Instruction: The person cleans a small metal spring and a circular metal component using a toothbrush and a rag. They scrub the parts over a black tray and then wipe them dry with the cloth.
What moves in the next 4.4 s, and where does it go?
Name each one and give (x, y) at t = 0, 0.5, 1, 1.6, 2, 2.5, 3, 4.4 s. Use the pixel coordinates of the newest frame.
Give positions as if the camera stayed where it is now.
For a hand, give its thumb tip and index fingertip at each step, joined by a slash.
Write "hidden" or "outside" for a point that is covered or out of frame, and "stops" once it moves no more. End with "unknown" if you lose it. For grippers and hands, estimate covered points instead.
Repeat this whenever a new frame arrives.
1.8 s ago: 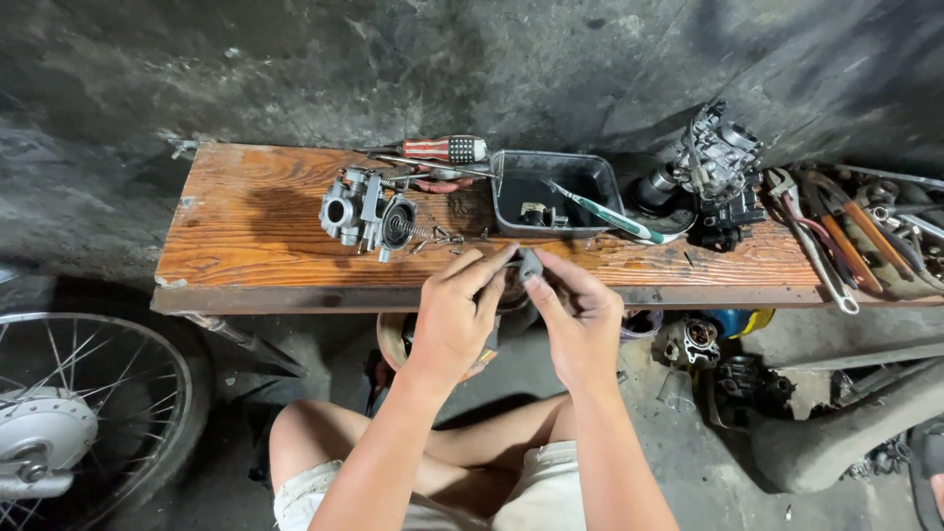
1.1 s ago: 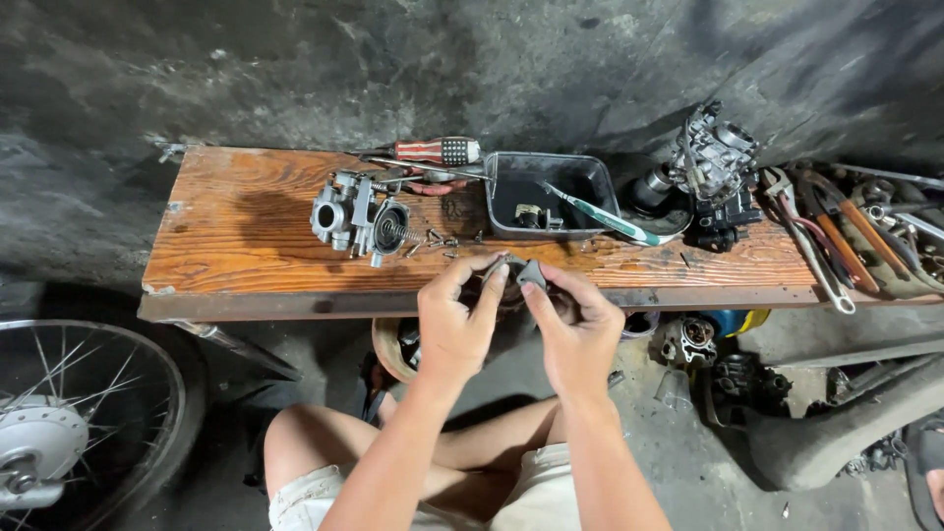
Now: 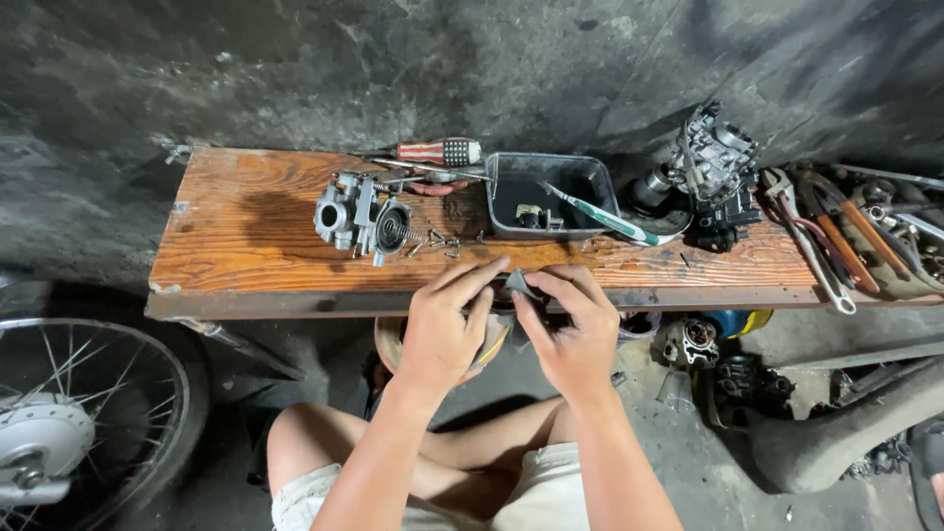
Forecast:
round metal carburetor cap: (500, 289) (499, 305) (490, 290) (505, 293) (494, 291) (501, 293) (562, 263) (517, 297)
dark gray rag: (519, 286) (520, 296) (518, 312) (537, 284) (518, 295) (523, 299) (528, 315) (494, 317)
left hand: (487, 287)/(509, 259) (484, 296)/(502, 276) (472, 281)/(473, 262) (498, 295)/(492, 285) (470, 275)/(500, 275) (480, 276)/(511, 263) (495, 336)/(489, 347) (475, 288)/(492, 316)
right hand: (519, 291)/(529, 277) (517, 303)/(527, 296) (519, 308)/(513, 311) (535, 283)/(533, 272) (517, 290)/(522, 279) (512, 299)/(518, 287) (589, 265)/(587, 253) (540, 292)/(543, 287)

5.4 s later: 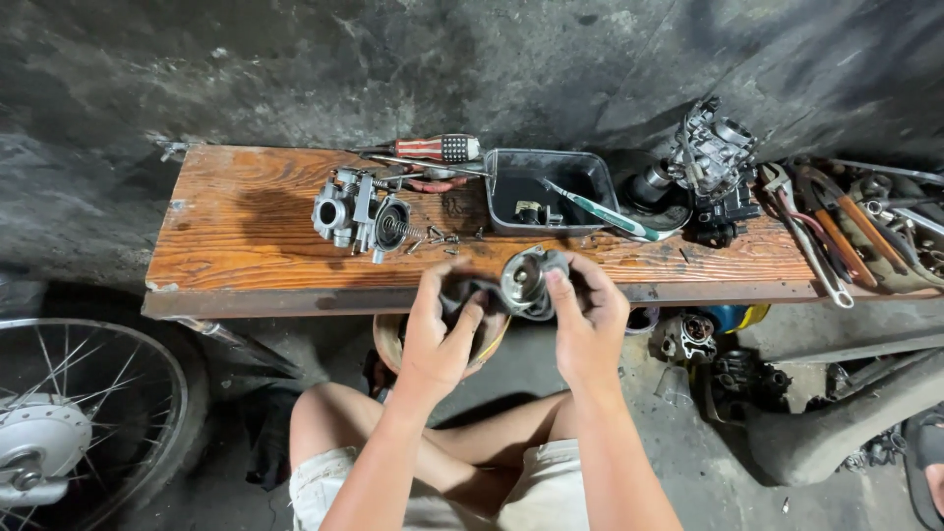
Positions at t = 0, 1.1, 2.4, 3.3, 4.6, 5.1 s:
round metal carburetor cap: (528, 282) (485, 252) (489, 250) (485, 248) stops
dark gray rag: (475, 302) (504, 281) (509, 279) (507, 288) (507, 282) (498, 294)
left hand: (478, 295)/(470, 260) (455, 234)/(499, 218) (473, 237)/(512, 220) (462, 238)/(506, 217) (458, 239)/(502, 214) (466, 245)/(507, 219)
right hand: (552, 272)/(551, 260) (497, 266)/(511, 254) (492, 259)/(492, 248) (490, 261)/(481, 256) (479, 264)/(484, 245) (486, 251)/(488, 248)

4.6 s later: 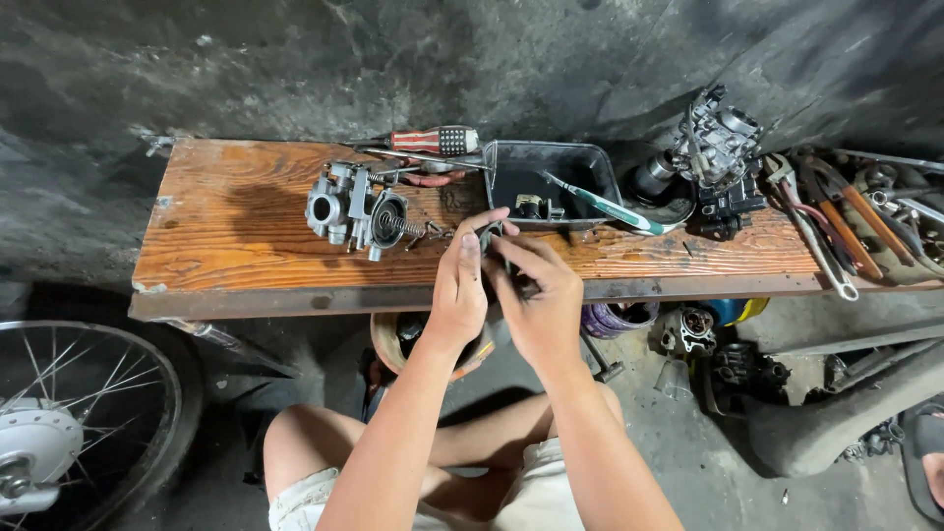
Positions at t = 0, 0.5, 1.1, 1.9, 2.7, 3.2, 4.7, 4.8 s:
dark gray rag: (515, 280) (505, 292) (500, 288) (526, 291) (506, 303) (496, 283) (506, 300) (513, 291)
left hand: (463, 235)/(508, 210) (473, 242)/(514, 215) (466, 233)/(510, 211) (466, 232)/(510, 209) (468, 230)/(513, 214) (465, 231)/(507, 206) (465, 231)/(495, 205) (484, 235)/(501, 202)
right hand: (485, 262)/(490, 242) (492, 247)/(494, 244) (503, 264)/(483, 262) (526, 254)/(521, 241) (501, 281)/(492, 273) (503, 248)/(497, 233) (524, 264)/(522, 246) (543, 259)/(540, 247)

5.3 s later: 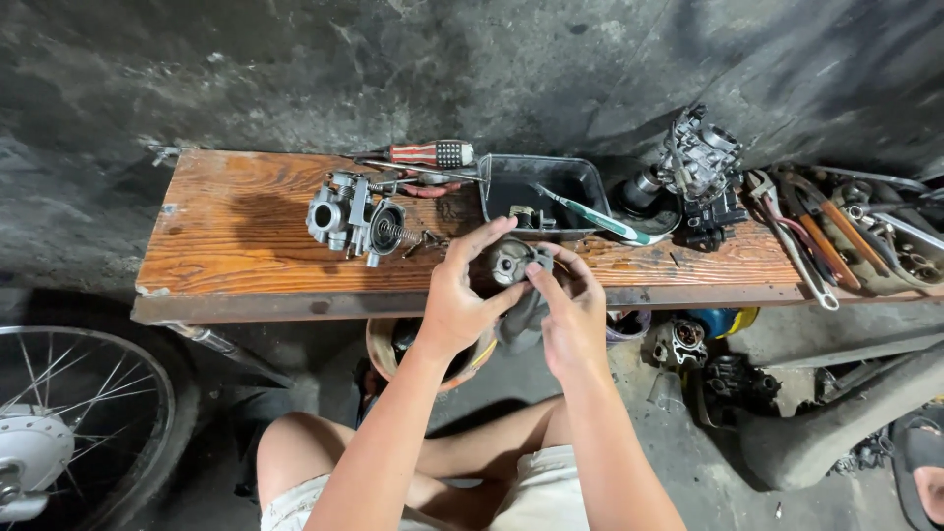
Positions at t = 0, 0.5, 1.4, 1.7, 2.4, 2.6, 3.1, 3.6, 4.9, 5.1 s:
dark gray rag: (524, 311) (525, 301) (525, 305) (533, 287) (520, 308) (516, 310) (503, 322) (532, 292) (511, 316) (514, 315)
left hand: (529, 289)/(503, 219) (515, 275)/(506, 227) (508, 271)/(509, 232) (509, 275)/(516, 237) (509, 277)/(517, 242) (512, 275)/(517, 240) (523, 276)/(512, 231) (516, 278)/(515, 263) stops
right hand: (528, 263)/(539, 243) (533, 257)/(548, 243) (535, 264)/(542, 249) (526, 253)/(531, 239) (536, 265)/(543, 253) (540, 273)/(548, 262) (533, 264)/(543, 259) (518, 263)/(520, 250) (530, 270)/(540, 265) (533, 274)/(542, 269)

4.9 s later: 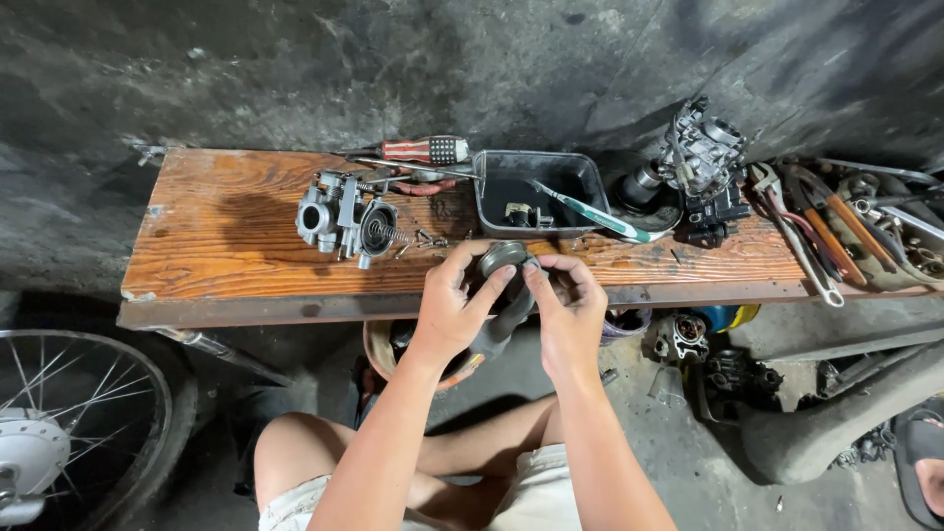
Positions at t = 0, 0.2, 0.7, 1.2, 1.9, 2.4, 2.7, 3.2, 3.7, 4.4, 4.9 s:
dark gray rag: (507, 314) (510, 313) (529, 297) (509, 315) (515, 311) (514, 304) (510, 310) stops
left hand: (511, 273)/(502, 254) (513, 270)/(507, 258) (512, 273)/(517, 252) (515, 278)/(518, 256) (512, 274)/(489, 295) (505, 283)/(499, 290) (511, 277)/(493, 292) (495, 263)/(497, 274) (498, 262)/(493, 287) (501, 267)/(486, 296) (503, 265)/(490, 295)
right hand: (527, 267)/(537, 261) (530, 271)/(538, 265) (522, 265)/(525, 255) (515, 271)/(518, 262) (536, 261)/(536, 251) (513, 267)/(510, 258) (532, 263)/(533, 256) (528, 268)/(537, 267) (512, 269)/(515, 260) (518, 261)/(524, 253) (522, 270)/(528, 262)

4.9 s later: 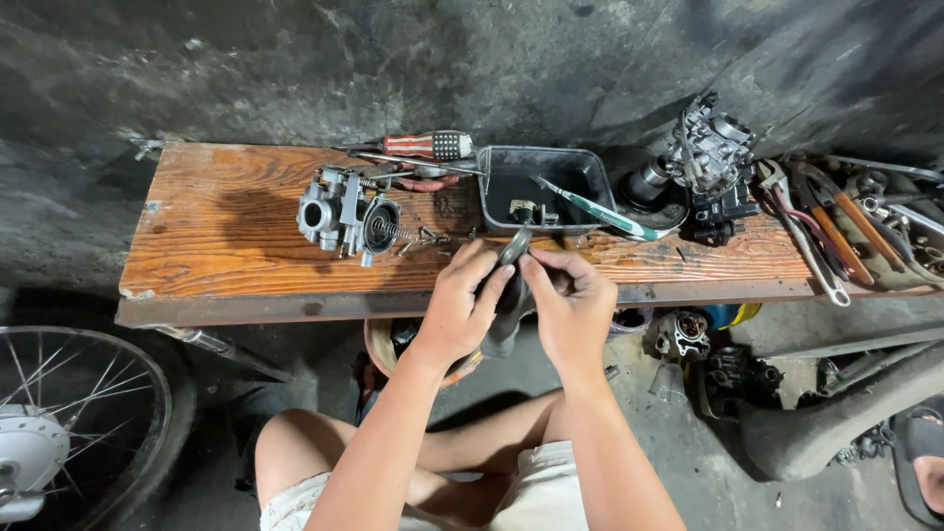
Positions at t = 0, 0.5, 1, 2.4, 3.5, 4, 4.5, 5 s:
round metal carburetor cap: (513, 248) (505, 240) (504, 248) (496, 242) (509, 271) (519, 284) (529, 275) (519, 278)
dark gray rag: (507, 311) (528, 288) (522, 281) (517, 291) (519, 310) (510, 329) (497, 311) (487, 274)
left hand: (509, 263)/(495, 292) (496, 257)/(502, 279) (499, 259)/(505, 281) (484, 255)/(498, 261) (492, 266)/(507, 288) (502, 272)/(501, 302) (498, 308)/(494, 306) (483, 284)/(478, 280)
right hand: (527, 267)/(533, 259) (568, 244)/(582, 235) (522, 250)/(520, 227) (510, 294)/(503, 283) (545, 272)/(561, 253) (520, 291)/(526, 267) (547, 270)/(541, 256) (525, 274)/(519, 257)

